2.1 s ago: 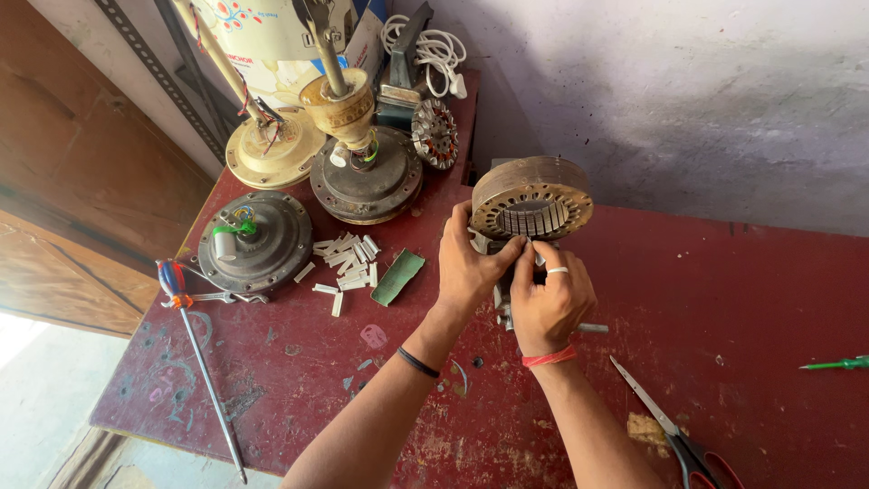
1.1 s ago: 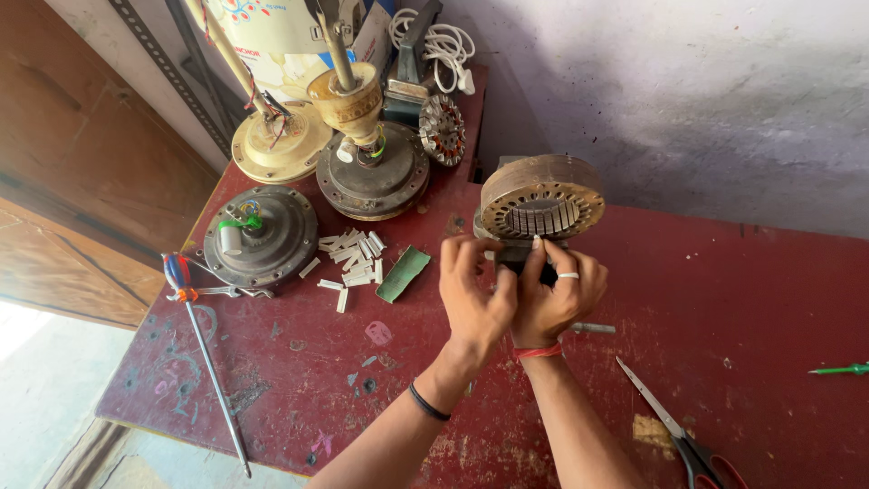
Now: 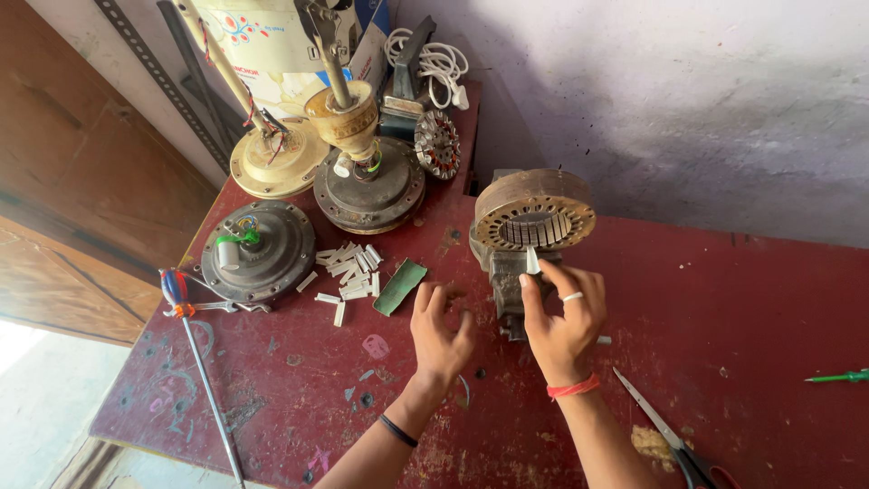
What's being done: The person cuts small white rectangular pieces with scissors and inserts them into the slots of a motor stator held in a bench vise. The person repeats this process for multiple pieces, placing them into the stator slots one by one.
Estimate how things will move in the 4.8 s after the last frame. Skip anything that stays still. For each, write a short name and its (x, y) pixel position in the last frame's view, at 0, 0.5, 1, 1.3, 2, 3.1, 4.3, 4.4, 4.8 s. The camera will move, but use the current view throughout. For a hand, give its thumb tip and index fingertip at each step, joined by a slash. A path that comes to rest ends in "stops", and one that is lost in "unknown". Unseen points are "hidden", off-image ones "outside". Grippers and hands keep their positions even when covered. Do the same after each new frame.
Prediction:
small white folded insulation piece: (339, 314) (339, 314) (339, 314) (339, 314) (339, 314) (339, 314) (347, 310) (347, 314) (433, 342)
left hand: (460, 310)/(461, 294) (462, 311)/(455, 303) (462, 315)/(456, 312) (464, 316)/(457, 310) (466, 317)/(458, 314) (470, 313)/(461, 306) (353, 318)/(342, 297) (347, 314)/(340, 296) (428, 342)/(431, 329)
right hand: (526, 275)/(541, 263) (522, 273)/(533, 260) (526, 273)/(534, 262) (526, 263)/(539, 257) (525, 256)/(578, 242) (528, 257)/(536, 213) (561, 392)/(561, 386) (561, 391)/(560, 385) (525, 380)/(526, 376)

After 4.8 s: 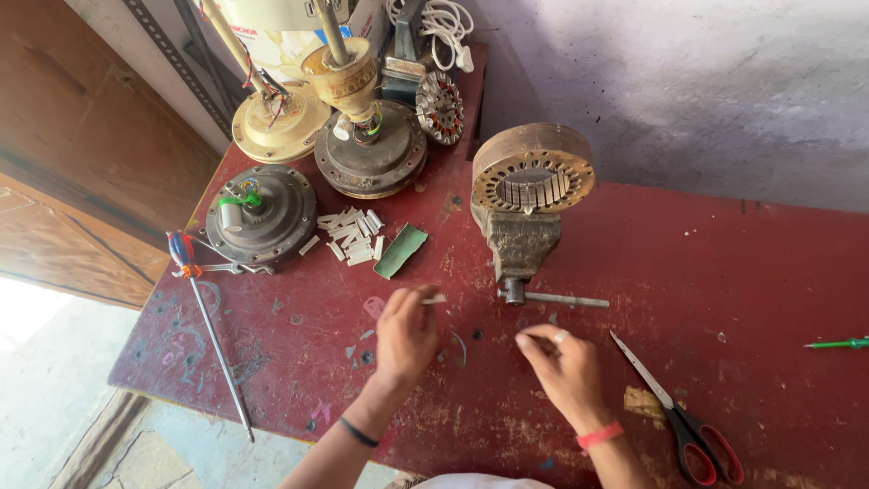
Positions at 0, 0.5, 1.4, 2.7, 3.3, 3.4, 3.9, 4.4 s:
small white folded insulation piece: (434, 299) (474, 316) (473, 326) (471, 325) (470, 324) (470, 323) (471, 327) (477, 326)
scissors with red and black handles: (669, 405) (669, 405) (669, 405) (551, 362) (532, 347) stops
left hand: (430, 300)/(433, 288) (470, 319)/(480, 304) (473, 325)/(477, 309) (462, 312)/(455, 299) (482, 322)/(455, 296) (490, 325)/(457, 294) (492, 325)/(465, 287) (486, 322)/(473, 275)
right hand: (526, 341)/(527, 338) (485, 306)/(479, 316) (480, 325)/(480, 333) (532, 348)/(522, 340) (525, 353)/(509, 331) (522, 352)/(508, 332) (512, 351)/(504, 330) (515, 354)/(501, 334)

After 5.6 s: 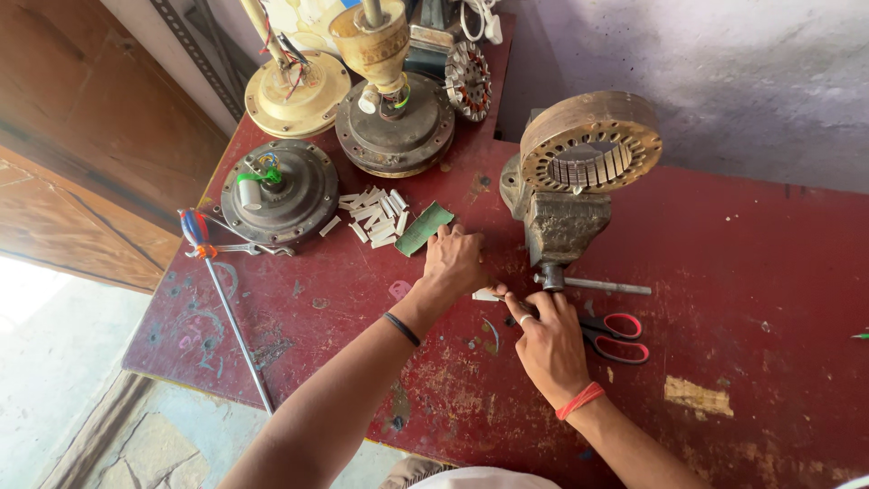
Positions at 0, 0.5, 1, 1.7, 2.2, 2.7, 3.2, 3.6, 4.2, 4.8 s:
scissors with red and black handles: (559, 322) (560, 324) (558, 327) (562, 328) (569, 333) (573, 334) (568, 334) (565, 331) (564, 332) (560, 341)
left hand: (502, 291)/(477, 255) (504, 290)/(479, 257) (503, 292)/(478, 259) (506, 293)/(481, 261) (504, 279)/(496, 270) (488, 320)/(491, 291) (484, 326)/(494, 288) (489, 336)/(487, 281) (476, 345)/(486, 287) (476, 351)/(492, 299)
right hand: (531, 329)/(515, 298) (530, 326)/(512, 296) (528, 331)/(511, 302) (529, 331)/(516, 304) (543, 331)/(530, 298) (544, 327)/(533, 297) (532, 315)/(524, 294) (526, 308)/(523, 291) (524, 304)/(521, 289) (516, 311)/(516, 300)

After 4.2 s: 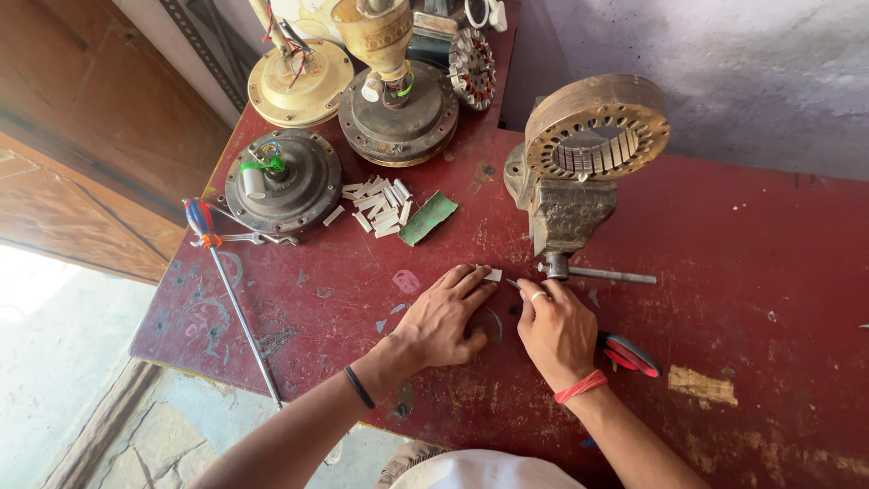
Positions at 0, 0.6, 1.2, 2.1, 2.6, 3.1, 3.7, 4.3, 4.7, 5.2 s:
small white folded insulation piece: (492, 274) (491, 287) (491, 288) (489, 289) (489, 293) (489, 295) (487, 284) (487, 284) (491, 291) (493, 289)
scissors with red and black handles: (568, 323) (563, 332) (559, 332) (556, 332) (557, 334) (556, 337) (577, 338) (562, 326) (551, 316) (553, 325)
left hand: (479, 337)/(489, 279) (479, 343)/(494, 290) (486, 340)/(492, 292) (486, 338)/(490, 296) (488, 342)/(489, 299) (486, 339)/(488, 301) (489, 296)/(484, 268) (487, 301)/(483, 264) (482, 302)/(494, 278) (478, 299)/(494, 279)
right hand: (527, 295)/(524, 280) (518, 302)/(519, 291) (516, 307)/(511, 302) (512, 309)/(516, 299) (514, 315)/(516, 305) (511, 307)/(516, 301) (536, 306)/(533, 295) (522, 308)/(518, 290) (519, 311)/(508, 287) (520, 322)/(509, 304)

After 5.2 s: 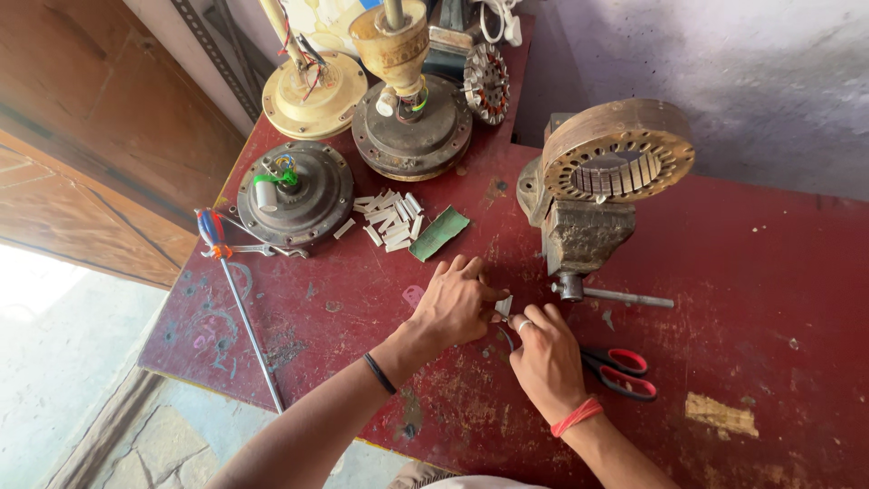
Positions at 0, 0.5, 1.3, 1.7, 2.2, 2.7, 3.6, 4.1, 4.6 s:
scissors with red and black handles: (565, 346) (567, 347) (590, 361) (564, 345) (562, 345) (562, 348) (559, 352) (564, 346) (568, 346)
left hand: (488, 317)/(505, 296) (488, 323)/(504, 298) (471, 306)/(498, 304) (479, 305)/(489, 305) (503, 312)/(481, 290) (494, 304)/(492, 276) (487, 297)/(495, 284) (478, 314)/(506, 302) (475, 316)/(503, 303)
right hand: (530, 342)/(519, 322) (533, 340)/(524, 317) (554, 344)/(542, 327) (530, 339)/(519, 316) (516, 335)/(515, 319) (525, 339)/(515, 324) (514, 329)/(514, 326) (523, 328)/(513, 316) (527, 332)/(514, 319)

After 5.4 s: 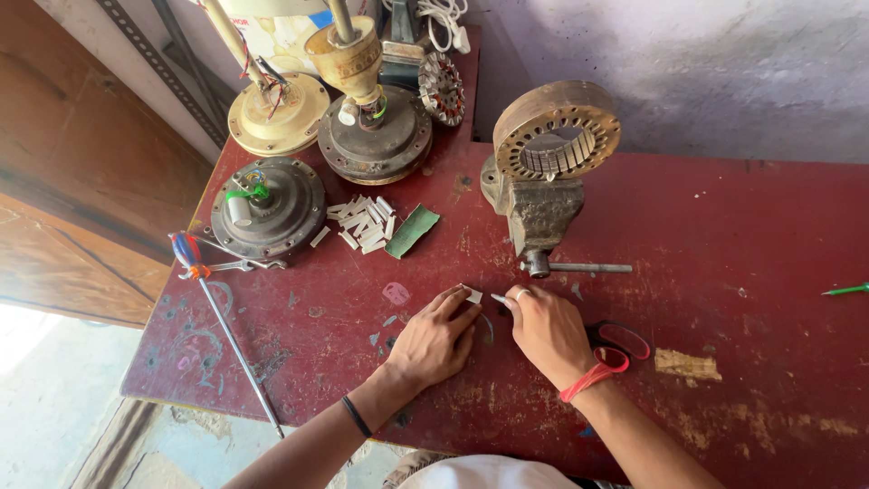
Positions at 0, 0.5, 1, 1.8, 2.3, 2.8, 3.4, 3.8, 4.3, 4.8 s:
small white folded insulation piece: (472, 295) (474, 288) (476, 283) (481, 284) (481, 290) (476, 282) (475, 294) (484, 296) (518, 262) (528, 262)
scissors with red and black handles: (561, 329) (548, 316) (547, 309) (545, 313) (553, 325) (680, 369) (691, 369) stops
left hand: (471, 328)/(477, 303) (474, 327)/(479, 296) (481, 326)/(483, 295) (481, 318)/(481, 299) (479, 326)/(486, 297) (470, 294)/(480, 279) (467, 300)/(479, 269) (474, 302)/(474, 256) (511, 270)/(515, 249) (520, 264)/(525, 255)
right hand: (513, 301)/(513, 301) (499, 298)/(505, 298) (499, 292)/(507, 293) (496, 288)/(509, 290) (507, 292)/(511, 292) (637, 312)/(646, 313) (498, 323)/(506, 301) (496, 307)/(496, 300) (534, 280)/(543, 250) (541, 272)/(540, 253)

